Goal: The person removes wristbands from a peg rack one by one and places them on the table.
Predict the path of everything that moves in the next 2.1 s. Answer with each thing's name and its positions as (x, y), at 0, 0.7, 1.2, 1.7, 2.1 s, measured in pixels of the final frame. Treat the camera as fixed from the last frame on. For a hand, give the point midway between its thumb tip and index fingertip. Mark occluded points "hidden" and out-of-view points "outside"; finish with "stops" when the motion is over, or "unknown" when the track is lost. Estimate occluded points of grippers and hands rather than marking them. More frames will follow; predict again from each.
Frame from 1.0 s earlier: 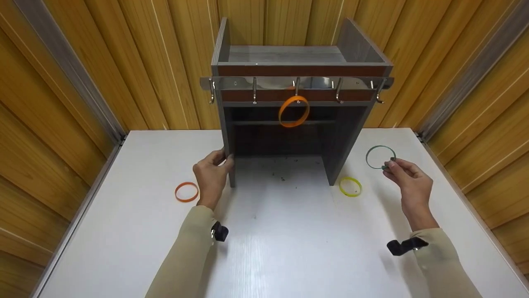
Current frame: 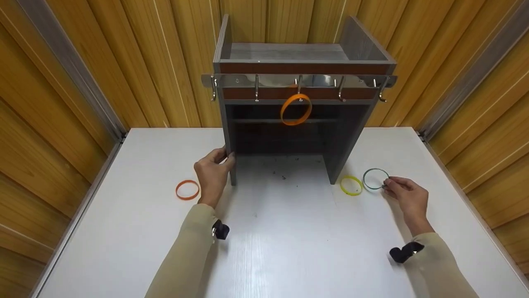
right hand: (391, 183) (389, 189) (392, 184) (384, 166) (373, 154)

